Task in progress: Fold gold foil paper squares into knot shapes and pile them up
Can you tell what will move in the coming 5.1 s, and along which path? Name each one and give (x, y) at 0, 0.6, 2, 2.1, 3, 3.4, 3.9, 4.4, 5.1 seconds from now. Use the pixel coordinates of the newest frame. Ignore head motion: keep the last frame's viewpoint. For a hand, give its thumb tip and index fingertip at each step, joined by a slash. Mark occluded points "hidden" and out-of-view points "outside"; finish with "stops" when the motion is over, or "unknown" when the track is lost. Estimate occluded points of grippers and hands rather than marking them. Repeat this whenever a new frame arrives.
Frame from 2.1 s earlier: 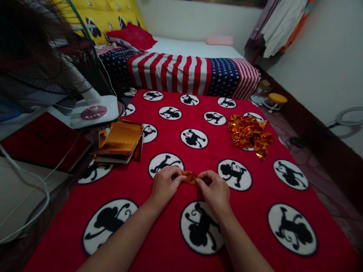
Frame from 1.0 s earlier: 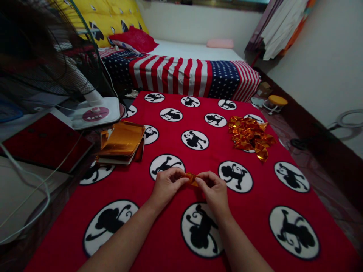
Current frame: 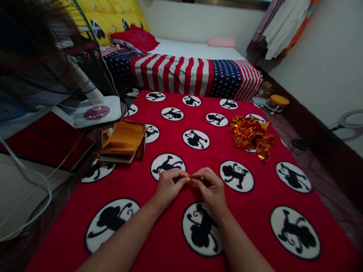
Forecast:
left hand: (189, 178)/(190, 181) (190, 178)/(189, 173) (193, 182)/(193, 183) (192, 181)/(193, 183) (189, 179)/(189, 185) (188, 178)/(188, 182) (188, 177)/(187, 183) (190, 179)/(189, 184) (187, 176)/(186, 181)
right hand: (194, 179)/(192, 179) (195, 180)/(194, 182) (199, 178)/(197, 180) (199, 178)/(197, 180) (197, 181)/(198, 171) (200, 179)/(199, 178) (200, 179)/(199, 180) (194, 184)/(195, 180) (195, 185)/(194, 188)

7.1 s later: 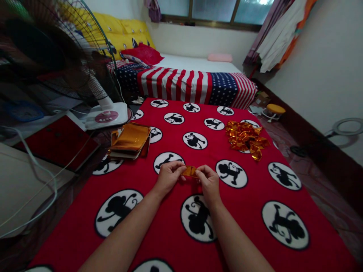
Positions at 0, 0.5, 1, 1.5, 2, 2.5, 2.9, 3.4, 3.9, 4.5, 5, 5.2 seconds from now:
folded gold foil paper: (190, 172) (190, 171) (190, 172) (189, 172) (190, 170) (190, 161) (194, 154) (192, 152) (190, 154) (189, 161) stops
left hand: (187, 167)/(186, 169) (186, 166)/(185, 168) (187, 166)/(186, 169) (187, 166)/(187, 167) (187, 167)/(188, 167) (190, 159)/(189, 158) (189, 153)/(188, 150) (192, 155)/(188, 162) (184, 151)/(186, 160) (189, 155)/(189, 163) (183, 153)/(182, 156) (187, 161)/(185, 160)
right hand: (197, 171)/(197, 175) (196, 171)/(197, 175) (194, 168)/(194, 172) (195, 168)/(195, 172) (195, 166)/(195, 171) (195, 156)/(195, 160) (190, 155)/(190, 158) (194, 156)/(193, 161) (197, 156)/(195, 162) (193, 157)/(193, 163) (196, 156)/(196, 164) (193, 159)/(194, 164)

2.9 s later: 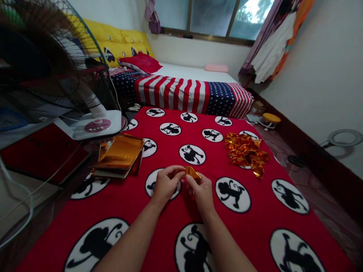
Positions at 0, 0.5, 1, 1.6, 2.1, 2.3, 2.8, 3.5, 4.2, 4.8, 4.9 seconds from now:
folded gold foil paper: (191, 173) (188, 171) (187, 173) (185, 181) stops
left hand: (186, 173)/(184, 168) (188, 174)/(185, 182) (180, 169)/(182, 180) (185, 175)/(185, 183) (179, 172)/(178, 174) (184, 180)/(181, 178) (183, 180)/(183, 180) (179, 183)/(184, 181) (182, 183)/(183, 180) (172, 181)/(180, 179) (173, 178)/(179, 178)
right hand: (187, 175)/(187, 178) (191, 176)/(190, 181) (195, 176)/(192, 183) (190, 177)/(190, 184) (194, 176)/(194, 185) (190, 177)/(192, 184) (198, 180)/(198, 182) (198, 185)/(196, 180) (194, 186)/(196, 180) (202, 184)/(198, 180) (199, 180)/(197, 180)

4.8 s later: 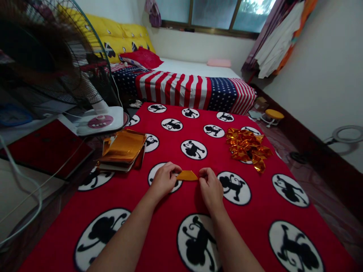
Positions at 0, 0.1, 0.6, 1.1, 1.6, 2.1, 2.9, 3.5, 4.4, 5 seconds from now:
left hand: (174, 175)/(182, 173) (175, 172)/(181, 172) (188, 177)/(183, 173) (186, 176)/(185, 177) (187, 178)/(183, 171) (184, 173)/(184, 174) (185, 177)/(188, 171) (180, 173)/(187, 168) (183, 176)/(191, 170) (182, 176)/(189, 170)
right hand: (203, 178)/(199, 174) (201, 174)/(199, 174) (194, 173)/(197, 174) (195, 178)/(196, 176) (194, 176)/(196, 174) (193, 176)/(194, 177) (194, 178)/(191, 171) (191, 176)/(190, 171) (194, 176)/(193, 172) (196, 176)/(197, 169)

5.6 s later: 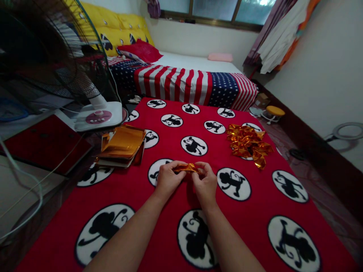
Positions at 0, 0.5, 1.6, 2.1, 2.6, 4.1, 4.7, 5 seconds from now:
folded gold foil paper: (189, 168) (187, 169) (185, 170) (184, 170) (182, 167) (186, 168) (180, 166) (180, 166)
left hand: (184, 171)/(188, 165) (179, 169)/(186, 165) (182, 170)/(187, 168) (180, 170)/(186, 168) (178, 170)/(187, 168) (175, 167)/(183, 164) (184, 168)/(180, 161) (181, 169)/(179, 163)
right hand: (195, 172)/(195, 166) (195, 170)/(194, 170) (191, 171)/(193, 171) (193, 172)/(191, 172) (188, 169)/(189, 169) (199, 170)/(197, 163) (190, 172)/(188, 171) (189, 173)/(187, 172)

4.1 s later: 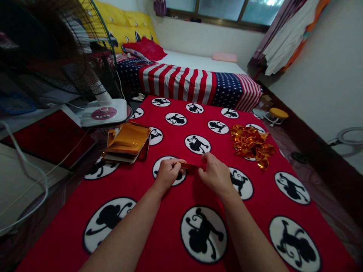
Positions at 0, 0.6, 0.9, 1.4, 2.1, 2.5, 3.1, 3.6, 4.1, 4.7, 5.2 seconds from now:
folded gold foil paper: (190, 165) (184, 164) (184, 164) (189, 163) (191, 165) (193, 166) (192, 170) (192, 173) stops
left hand: (179, 164)/(187, 162) (188, 166)/(185, 158) (185, 166)/(183, 160) (188, 164)/(190, 161) (181, 164)/(186, 159) (183, 164)/(182, 171) (183, 167)/(180, 171) (182, 169)/(180, 172) stops
right hand: (203, 168)/(201, 161) (194, 169)/(192, 169) (193, 170)/(191, 169) (193, 164)/(197, 160) (200, 166)/(199, 166) (202, 166)/(202, 167) (202, 169)/(203, 174) (202, 173)/(203, 179) stops

